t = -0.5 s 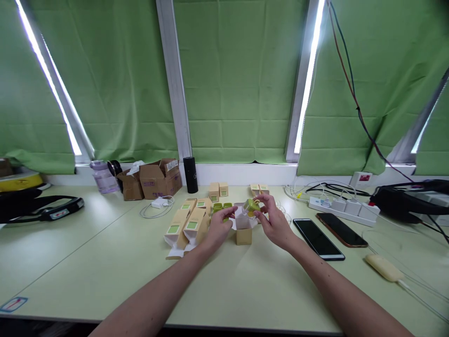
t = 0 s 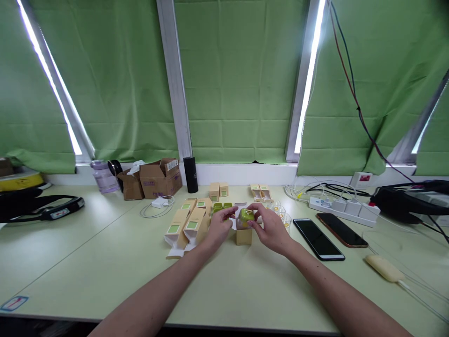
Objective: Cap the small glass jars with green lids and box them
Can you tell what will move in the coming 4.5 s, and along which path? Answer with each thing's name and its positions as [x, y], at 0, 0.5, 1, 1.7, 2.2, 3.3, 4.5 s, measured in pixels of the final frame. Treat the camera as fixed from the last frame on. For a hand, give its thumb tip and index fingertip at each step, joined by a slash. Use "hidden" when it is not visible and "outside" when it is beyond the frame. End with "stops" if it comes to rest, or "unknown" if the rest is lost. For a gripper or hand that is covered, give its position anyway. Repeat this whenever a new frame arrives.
small clear jar with green lid: [246, 217] [245, 222] [243, 225] [244, 228] [243, 229] [243, 229] hidden
left hand: [216, 227]/[224, 210] [216, 227]/[224, 210] [216, 228]/[225, 210] [217, 228]/[225, 210] [217, 228]/[225, 210] [224, 222]/[224, 210] [224, 225]/[224, 211]
right hand: [236, 221]/[233, 213] [234, 229]/[232, 222] [233, 222]/[231, 226] [233, 225]/[229, 230] [238, 217]/[232, 219] [241, 222]/[240, 213] [232, 222]/[236, 216]

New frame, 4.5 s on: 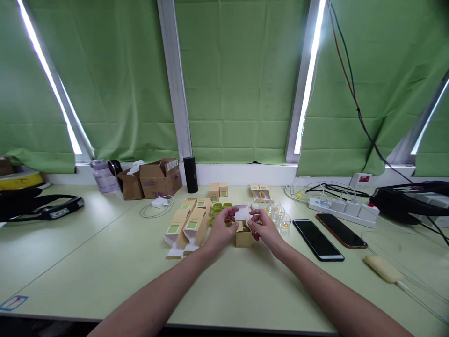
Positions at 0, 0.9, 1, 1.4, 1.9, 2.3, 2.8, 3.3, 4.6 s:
left hand: [224, 225]/[223, 212] [224, 225]/[220, 216] [224, 225]/[222, 218] [224, 225]/[223, 222] [220, 221]/[222, 222] [222, 232]/[226, 231] [222, 234]/[224, 235] [225, 231]/[222, 237] [218, 220]/[220, 226]
right hand: [232, 223]/[236, 216] [230, 224]/[234, 217] [230, 224]/[233, 217] [238, 220]/[236, 216] [238, 227]/[236, 226] [238, 230]/[236, 230] [239, 232]/[237, 233] [238, 233]/[237, 235] [243, 229]/[236, 221]

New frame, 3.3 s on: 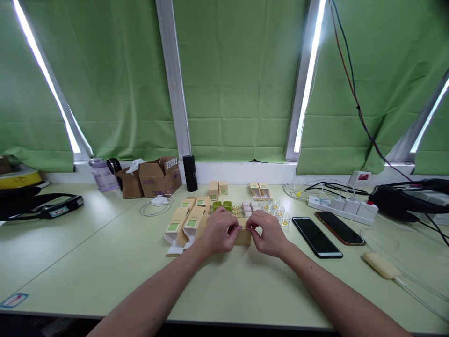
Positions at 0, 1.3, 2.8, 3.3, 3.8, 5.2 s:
small kraft cardboard box: [243, 234] [243, 230] [238, 189] [226, 192] [228, 195] [224, 192]
left hand: [224, 229]/[221, 235] [217, 218]/[219, 224] [219, 194]/[225, 183] [211, 195]/[214, 189] [213, 200]/[215, 196] [205, 195]/[203, 194]
right hand: [237, 231]/[236, 233] [242, 227]/[235, 219] [244, 238]/[240, 234] [243, 237]/[239, 233] stops

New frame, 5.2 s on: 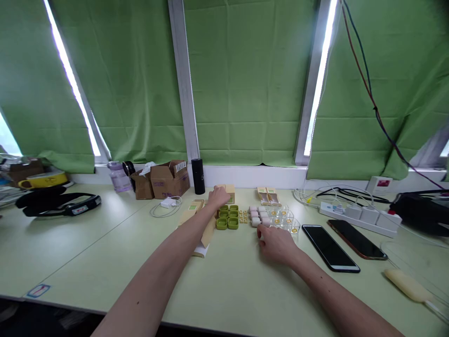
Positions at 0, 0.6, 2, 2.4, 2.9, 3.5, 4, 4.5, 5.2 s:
green square lid: [233, 224] [233, 224] [235, 224] [239, 224] [251, 220] [251, 217] [251, 217] [251, 216] [249, 226]
left hand: [212, 198]/[210, 197] [214, 202]/[215, 198] [216, 229]/[214, 234] [213, 234]/[219, 235] [229, 228]/[232, 223] [228, 222]/[234, 210] [229, 221]/[230, 213] [228, 216]/[230, 218] [232, 232]/[241, 217]
right hand: [248, 242]/[246, 239] [248, 242]/[246, 238] [238, 238]/[239, 233] [237, 234]/[235, 222] [242, 228]/[238, 211] [242, 224]/[242, 210] [243, 219]/[240, 209] [236, 225]/[236, 212] [236, 225]/[233, 221]

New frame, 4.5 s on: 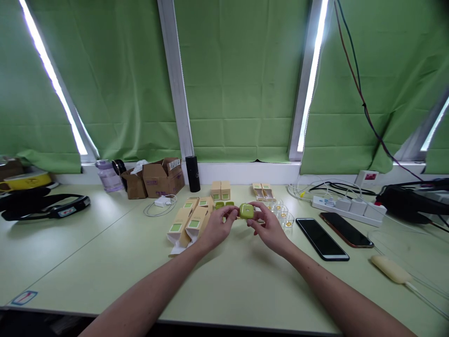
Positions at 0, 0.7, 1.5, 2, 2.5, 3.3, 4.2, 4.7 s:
green square lid: [246, 212] [245, 221] [231, 200] [231, 200] [235, 204] [238, 207] [242, 213] [244, 217]
small yellow plastic insert: hidden hidden hidden [245, 222] [251, 217] [257, 204] [251, 214] [249, 216]
left hand: [224, 212]/[226, 214] [229, 227]/[237, 213] [219, 209]/[217, 195] [219, 208]/[217, 194] [223, 210]/[220, 197] [224, 212]/[223, 201] [231, 224]/[226, 206] [234, 228]/[229, 209]
right hand: [232, 221]/[232, 208] [233, 221]/[229, 217] [228, 218]/[225, 217] [234, 224]/[230, 225] [235, 215]/[242, 215] [244, 207]/[244, 207] [239, 218]/[234, 214] [240, 218]/[234, 216]

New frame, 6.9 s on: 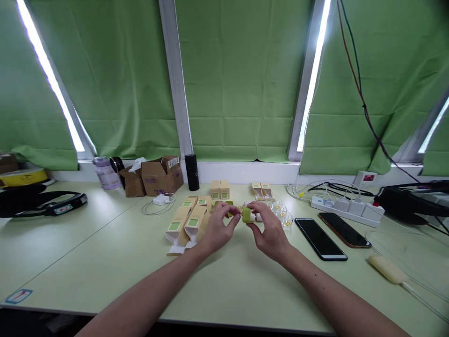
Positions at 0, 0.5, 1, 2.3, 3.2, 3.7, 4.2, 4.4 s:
left hand: [224, 216]/[224, 216] [224, 217]/[224, 221] [224, 216]/[224, 221] [222, 215]/[221, 222] [228, 224]/[230, 207] [227, 221]/[230, 208] stops
right hand: [236, 222]/[232, 208] [235, 223]/[231, 209] [235, 223]/[231, 210] [235, 223]/[232, 210] [237, 223]/[230, 208] [236, 223]/[227, 214] stops

